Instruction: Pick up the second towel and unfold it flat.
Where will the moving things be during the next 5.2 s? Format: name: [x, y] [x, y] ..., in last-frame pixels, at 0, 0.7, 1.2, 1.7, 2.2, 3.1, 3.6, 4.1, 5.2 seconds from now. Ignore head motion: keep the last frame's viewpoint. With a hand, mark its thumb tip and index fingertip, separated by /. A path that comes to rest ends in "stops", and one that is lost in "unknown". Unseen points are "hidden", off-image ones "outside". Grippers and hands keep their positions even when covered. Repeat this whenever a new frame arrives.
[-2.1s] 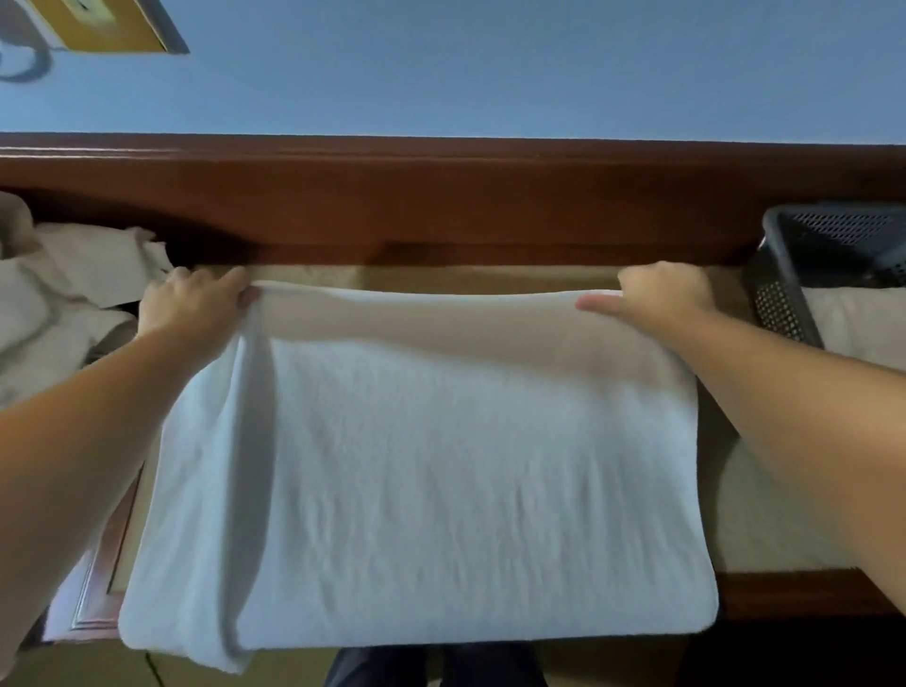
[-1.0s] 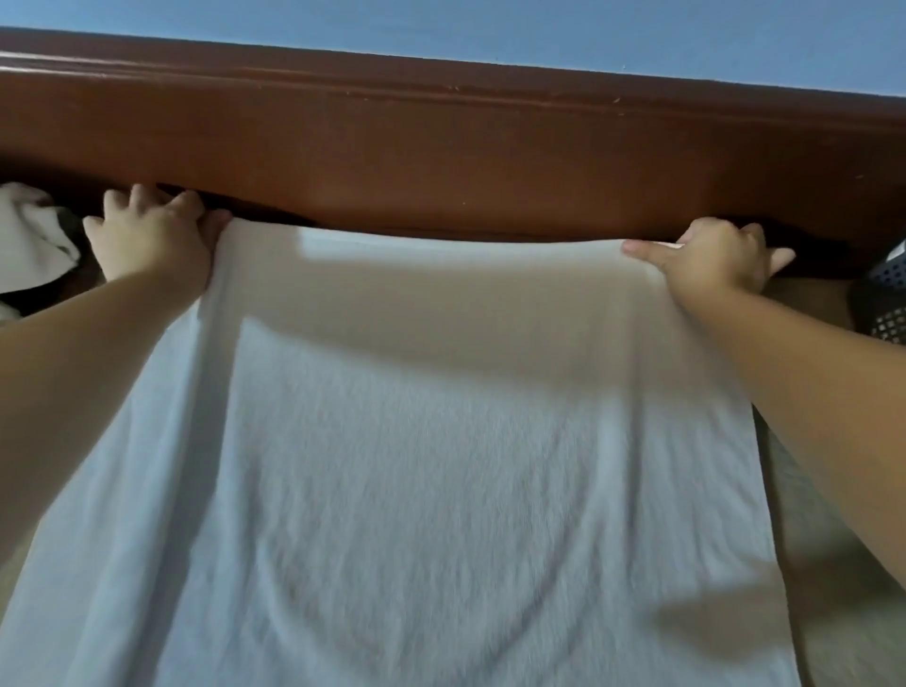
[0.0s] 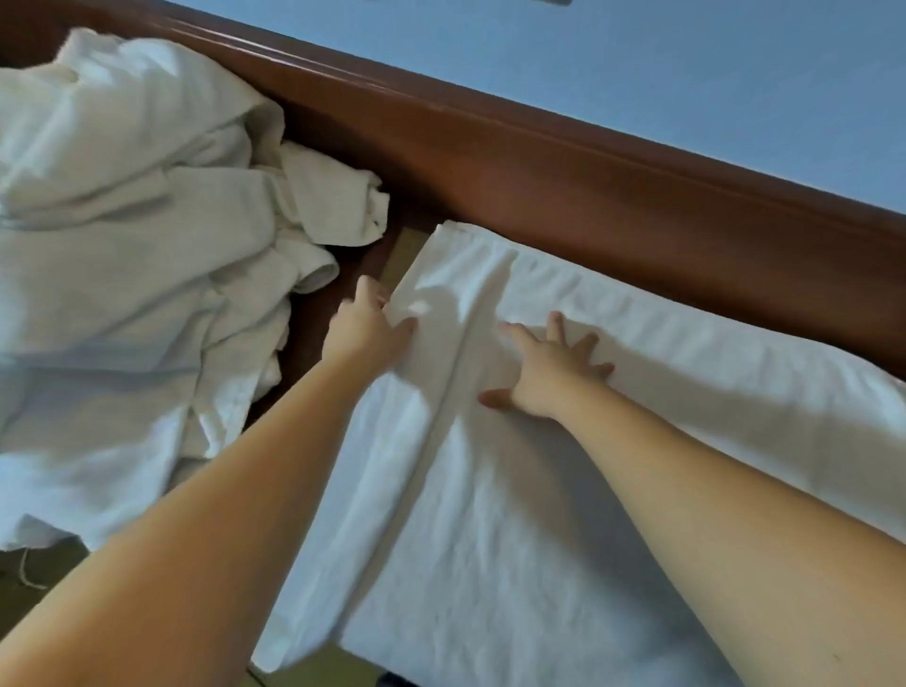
white towel: [580, 496] [540, 490] [568, 465] [565, 464] [550, 469] [581, 484] [628, 484] [628, 490] [583, 487]
left hand: [414, 318]/[386, 308] [396, 417]/[380, 430] [317, 418]/[318, 434] [331, 497]/[303, 526] [261, 590]/[243, 632] [650, 577]/[574, 471] [744, 576]/[642, 464] [614, 485]/[531, 429] [558, 487]/[473, 432]
right hand: [480, 396]/[504, 320] [468, 259]/[453, 229] [451, 228]/[465, 233] [449, 240]/[458, 240] [424, 289]/[427, 270] [664, 512]/[667, 458] [835, 420]/[861, 380] [575, 420]/[562, 369] [640, 513]/[665, 458]

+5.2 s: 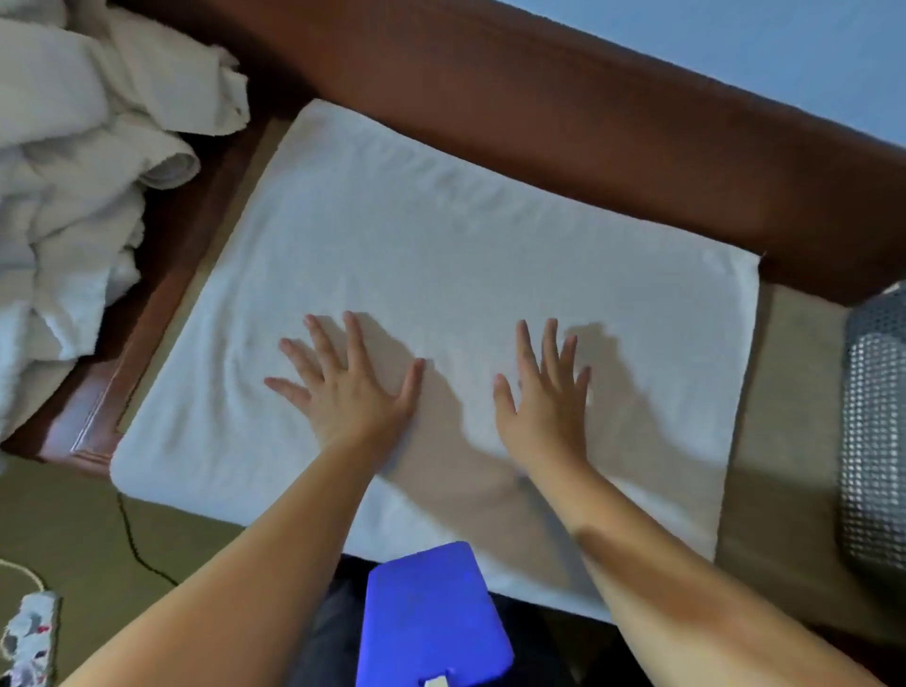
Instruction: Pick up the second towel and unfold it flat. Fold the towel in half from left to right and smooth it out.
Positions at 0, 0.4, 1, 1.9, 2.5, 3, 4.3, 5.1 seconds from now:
white towel: [453, 361] [483, 356] [492, 363] [493, 366] [493, 366] [429, 345] [510, 378] [527, 380]
left hand: [423, 357]/[347, 317] [553, 441]/[518, 372] [554, 435]/[523, 368] [583, 419]/[546, 374] [240, 403]/[201, 378] [195, 385]/[161, 393] [375, 452]/[375, 449] [456, 469]/[460, 452]
right hand: [502, 379]/[525, 331] [643, 492]/[671, 451] [702, 335]/[727, 303] [698, 408]/[746, 373] [318, 370]/[263, 329] [212, 361]/[178, 342] [525, 204]/[513, 205] [531, 234]/[525, 238]

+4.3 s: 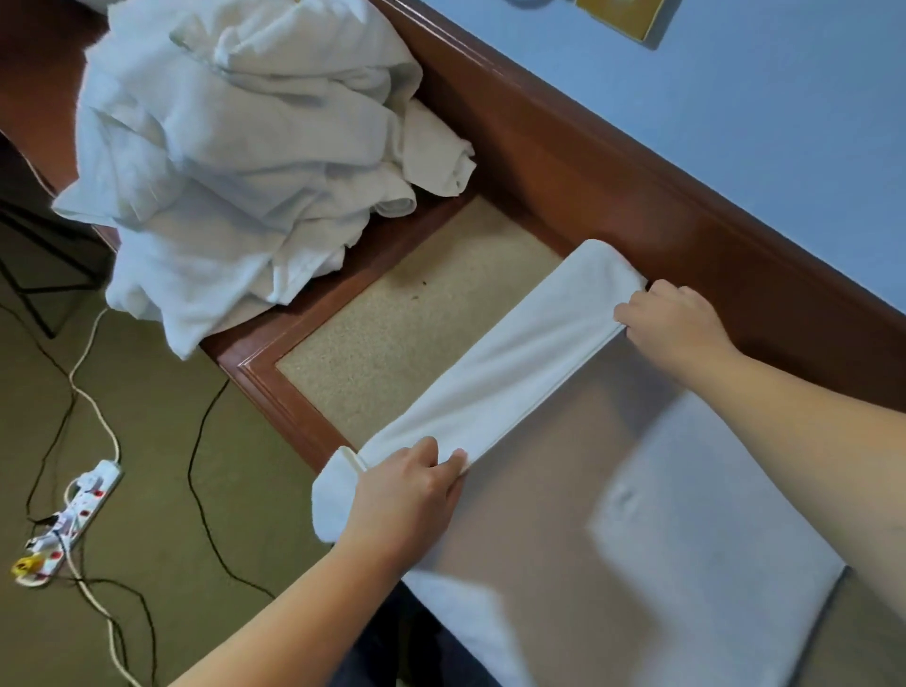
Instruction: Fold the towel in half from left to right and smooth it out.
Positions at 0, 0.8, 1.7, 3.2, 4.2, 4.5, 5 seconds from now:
white towel: [580, 475] [596, 486] [600, 501] [613, 518] [618, 510] [620, 521] [610, 534]
left hand: [458, 472]/[455, 471] [506, 528]/[518, 513] [529, 556]/[540, 541] [516, 651]/[477, 644] [597, 458]/[610, 474] [640, 411]/[642, 413] [675, 401]/[700, 409]
right hand: [656, 331]/[645, 328] [650, 358]/[644, 359] [692, 353]/[698, 349] [605, 413]/[656, 405] [555, 582]/[546, 592] [521, 633]/[509, 668] outside

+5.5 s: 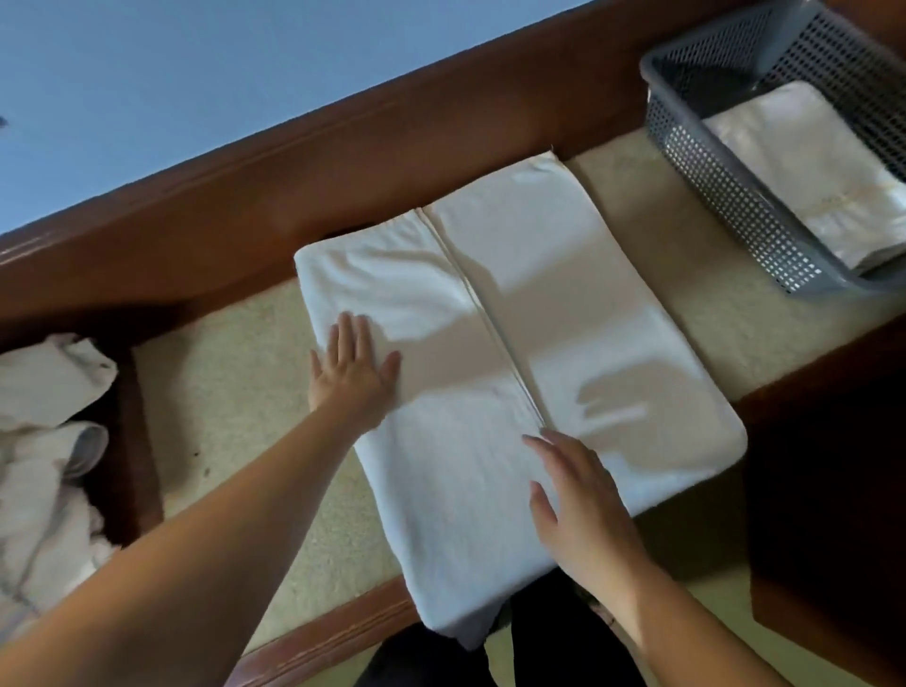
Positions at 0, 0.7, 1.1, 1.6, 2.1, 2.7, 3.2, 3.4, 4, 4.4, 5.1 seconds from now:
white towel: [503, 375] [489, 356] [490, 366] [497, 361] [498, 363] [503, 378] [502, 368] [493, 370] [463, 397] [442, 397] [437, 391]
left hand: [397, 350]/[359, 317] [390, 277]/[330, 248] [396, 396]/[347, 371] [436, 444]/[377, 423] [461, 491]/[395, 468] [617, 323]/[648, 294] [619, 307]/[623, 303] [547, 282]/[569, 264] [392, 251]/[411, 244] [342, 311]/[359, 303] [367, 295]/[365, 290]
right hand: [533, 484]/[526, 435] [396, 478]/[389, 405] [389, 318]/[381, 284] [314, 336]/[303, 300] [332, 322]/[330, 268] [653, 393]/[696, 368] [690, 410]/[710, 404] [678, 453]/[707, 454] [570, 548]/[591, 539] [474, 564]/[485, 551] [463, 572]/[477, 547]

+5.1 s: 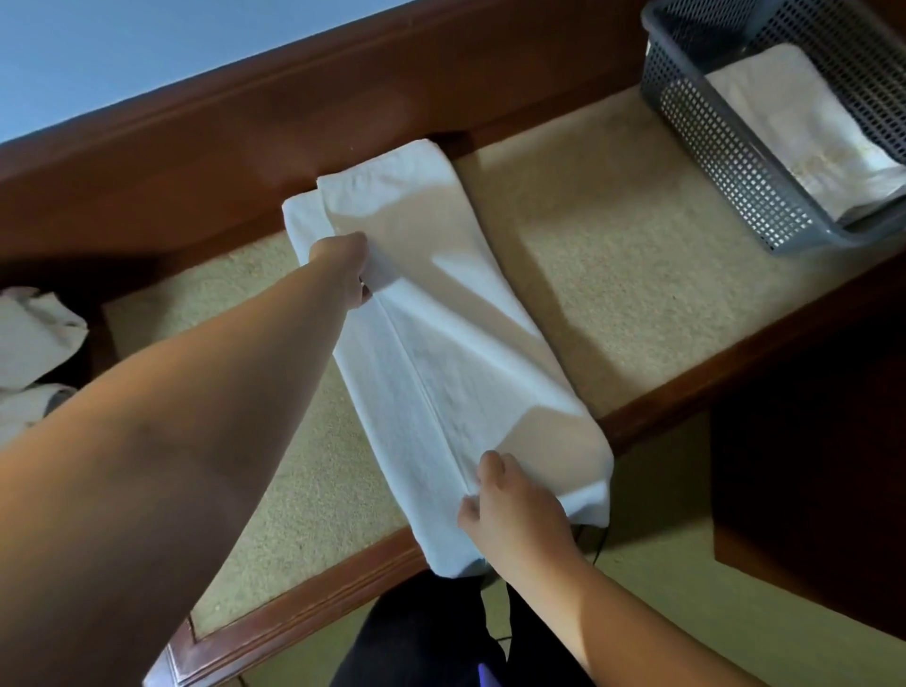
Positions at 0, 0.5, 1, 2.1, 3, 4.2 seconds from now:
left hand: [368, 246]/[364, 242] [316, 227]/[321, 237] [380, 328]/[365, 341] [417, 412]/[407, 429] [489, 350]/[410, 325] [492, 350]/[388, 320]
right hand: [473, 518]/[488, 493] [431, 524]/[440, 522] [481, 427]/[479, 373] [423, 286]/[411, 248] [424, 277]/[414, 242] [310, 286]/[302, 221]

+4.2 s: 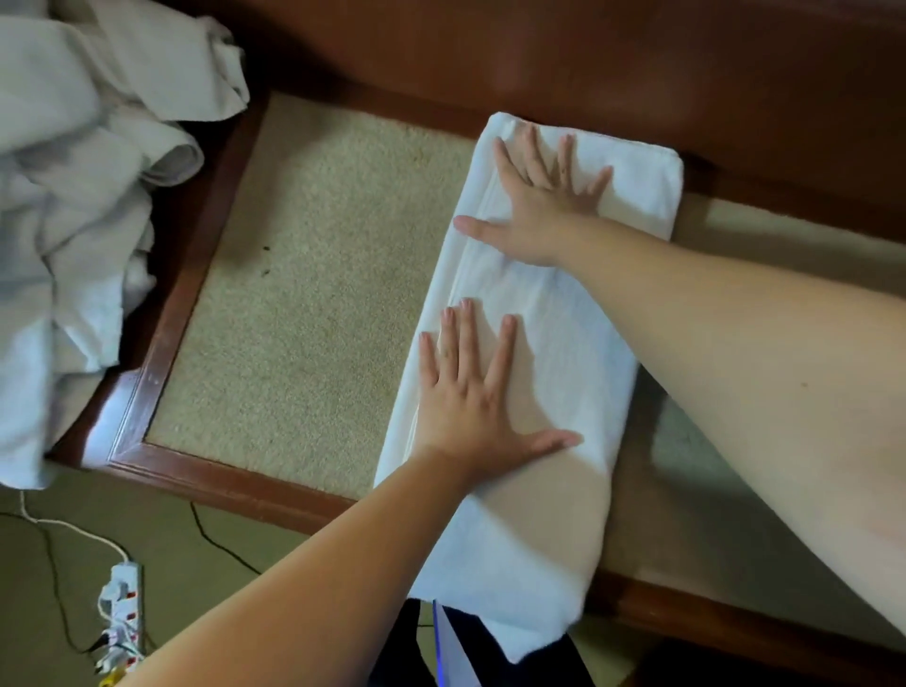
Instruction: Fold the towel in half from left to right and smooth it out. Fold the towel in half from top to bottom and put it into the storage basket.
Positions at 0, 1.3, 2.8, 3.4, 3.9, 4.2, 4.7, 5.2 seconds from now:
white towel: [531, 368] [513, 411] [564, 468] [543, 349] [541, 331] [543, 330] [541, 329] [549, 300]
left hand: [577, 431]/[502, 313] [406, 597]/[338, 550] [385, 604]/[407, 571] [455, 340]/[440, 378] [451, 325]/[414, 319] [469, 355]/[409, 304] [451, 328]/[434, 330] [482, 185]/[461, 204]
right hand: [457, 219]/[501, 146] [530, 642]/[558, 635] [679, 685]/[678, 598] [636, 410]/[622, 415] [618, 397]/[648, 372] [615, 394]/[660, 364] [621, 366]/[620, 366] [681, 237]/[675, 234]

